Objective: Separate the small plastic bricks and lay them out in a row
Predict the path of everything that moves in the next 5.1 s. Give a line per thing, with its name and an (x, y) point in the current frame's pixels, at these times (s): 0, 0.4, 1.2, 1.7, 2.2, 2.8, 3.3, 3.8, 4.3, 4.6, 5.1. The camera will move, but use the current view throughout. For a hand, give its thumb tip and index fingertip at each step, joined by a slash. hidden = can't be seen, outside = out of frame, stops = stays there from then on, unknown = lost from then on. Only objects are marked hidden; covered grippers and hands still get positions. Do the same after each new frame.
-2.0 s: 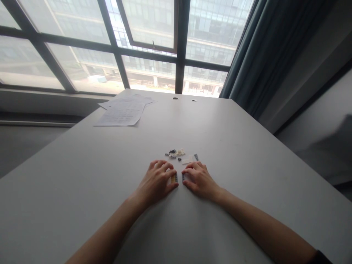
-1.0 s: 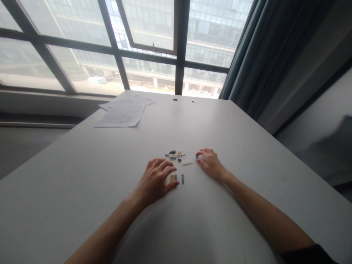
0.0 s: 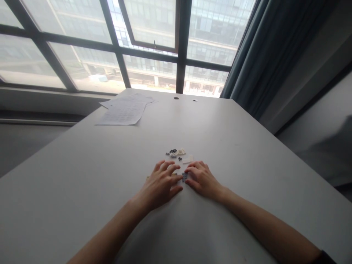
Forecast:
short gray plate: (167, 154) (167, 154) (166, 154) (166, 154) (174, 161) (192, 174) (195, 150) hidden hidden hidden (191, 152)
left hand: (181, 186)/(184, 180) (180, 184)/(183, 177) (154, 156)/(154, 155) (166, 159)/(166, 154) (173, 165)/(173, 159) (182, 190)/(185, 180) (182, 183)/(183, 176) (167, 167)/(168, 165) (165, 165)/(166, 164) (164, 165)/(165, 164) (159, 160)/(159, 160)
right hand: (186, 181)/(185, 173) (186, 180)/(185, 172) (166, 154)/(166, 156) (166, 152)/(169, 155) (173, 165)/(174, 158) (192, 177)/(191, 174) (195, 153)/(194, 151) (180, 155)/(178, 152) (183, 151)/(184, 147) (179, 152)/(181, 151) (191, 148)/(186, 144)

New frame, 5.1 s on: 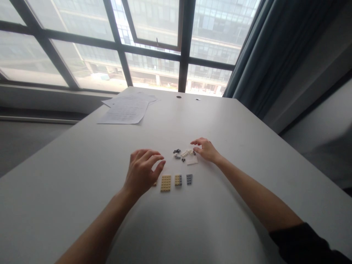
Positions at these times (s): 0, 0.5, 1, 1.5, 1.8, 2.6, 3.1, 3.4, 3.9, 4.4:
white studded plate: (187, 152) (187, 152) (188, 151) (193, 151) (194, 178) stops
smooth white tile: (192, 159) (192, 159) (192, 159) (192, 159) (192, 159) (192, 159) (195, 160) (197, 161) (211, 157) (209, 175)
smooth white tile: (193, 162) (193, 162) (193, 162) (193, 162) (193, 162) (193, 162) (193, 162) (193, 162) (191, 169) (190, 177)
left hand: (163, 161)/(163, 161) (157, 158)/(157, 158) (158, 159)/(158, 160) (171, 170)/(172, 166) (187, 190)/(191, 181) (189, 196)/(193, 185) (174, 168)/(175, 165) (178, 163)/(186, 162) (190, 159)/(191, 163) (188, 179)/(191, 174)
right hand: (195, 148)/(190, 144) (199, 153)/(193, 149) (188, 156)/(187, 149) (200, 145)/(191, 151) (195, 182)/(193, 175) (193, 184)/(192, 176) (197, 163)/(195, 156) (199, 163)/(197, 160) (216, 157)/(209, 158) (213, 178)/(207, 176)

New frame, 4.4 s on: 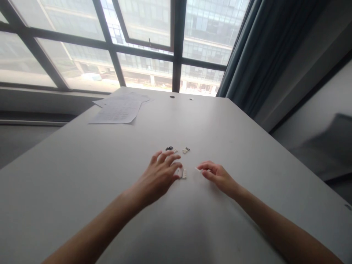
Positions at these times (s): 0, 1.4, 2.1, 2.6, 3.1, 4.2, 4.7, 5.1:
white studded plate: (175, 152) (175, 152) (174, 153) (174, 154) (179, 147) (189, 174) stops
smooth white tile: (199, 169) (186, 185) stops
smooth white tile: (181, 172) (182, 185) stops
left hand: (179, 174)/(182, 169) (180, 205)/(185, 191) (157, 153)/(158, 150) (151, 154)/(153, 152) (152, 155)/(154, 154) (172, 179)/(175, 171) (158, 158)/(159, 157) (167, 155)/(171, 156)
right hand: (202, 172)/(197, 170) (190, 199)/(184, 189) (178, 152)/(172, 153) (177, 158)/(172, 152) (181, 147)/(177, 149) (191, 177)/(189, 171) (193, 173)/(191, 167) (195, 168)/(192, 164)

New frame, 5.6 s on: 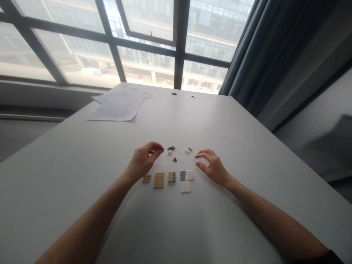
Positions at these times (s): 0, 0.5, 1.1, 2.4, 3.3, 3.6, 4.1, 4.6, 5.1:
short gray plate: (190, 149) (190, 149) (190, 149) (194, 149) (186, 162) (186, 163) (184, 165) (184, 167) (183, 169)
short gray plate: (163, 150) (169, 157) (179, 162) (172, 158) (180, 162) (180, 163) (180, 165) (181, 167) (180, 168)
left hand: (163, 150)/(162, 150) (169, 161)/(167, 160) (179, 166)/(181, 160) (172, 162)/(172, 156) (180, 166)/(181, 163) (179, 165)/(180, 161) stops
right hand: (198, 163)/(195, 159) (191, 165)/(188, 160) (181, 168)/(178, 169) (194, 151)/(193, 147) (186, 165)/(184, 162) (187, 163)/(185, 161) (186, 165)/(183, 164) stops

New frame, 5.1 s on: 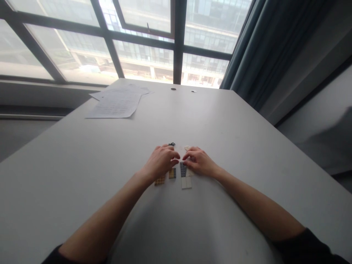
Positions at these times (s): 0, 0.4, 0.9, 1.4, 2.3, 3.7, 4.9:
small dark gray brick: (173, 144) (173, 144) (173, 144) (173, 144) (173, 144) (185, 146) hidden
left hand: (178, 160)/(180, 160) (167, 155)/(171, 153) (171, 158)/(173, 158) (169, 156)/(168, 157) (160, 151)/(163, 151) (168, 145)/(171, 146) (165, 151)/(164, 150)
right hand: (185, 162)/(183, 161) (193, 150)/(190, 147) (192, 152)/(189, 150) (187, 150)/(188, 150) (181, 151)/(182, 149) (185, 148)/(185, 145) (169, 150)/(167, 151)

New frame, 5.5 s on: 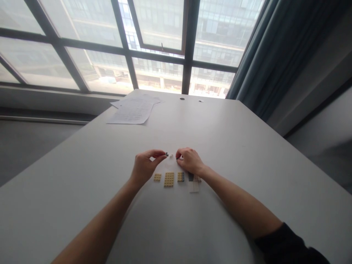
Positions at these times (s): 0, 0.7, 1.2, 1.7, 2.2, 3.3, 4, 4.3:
small black bracket piece: (178, 158) (198, 157) (196, 161) (193, 164) stops
small black bracket piece: (167, 155) (180, 161) (185, 162) (187, 163) stops
small dark gray brick: hidden (194, 153) (194, 153) (194, 153) (194, 153) (195, 154) (206, 154) hidden
small white brick: (189, 154) (189, 154) (189, 154) (189, 154) (189, 154) (190, 154) (197, 158) (197, 158)
left hand: (166, 156)/(164, 155) (179, 163)/(179, 161) (185, 161)/(185, 163) (185, 162)/(186, 164) (186, 163)/(187, 166) (189, 155)/(188, 154) (194, 153)/(193, 154) (167, 148)/(167, 149)
right hand: (180, 160)/(176, 159) (200, 157)/(198, 158) (198, 162)/(194, 163) (196, 163)/(195, 164) (194, 164)/(193, 165) (196, 154)/(193, 153) (204, 157)/(201, 152) (198, 158)/(196, 157)

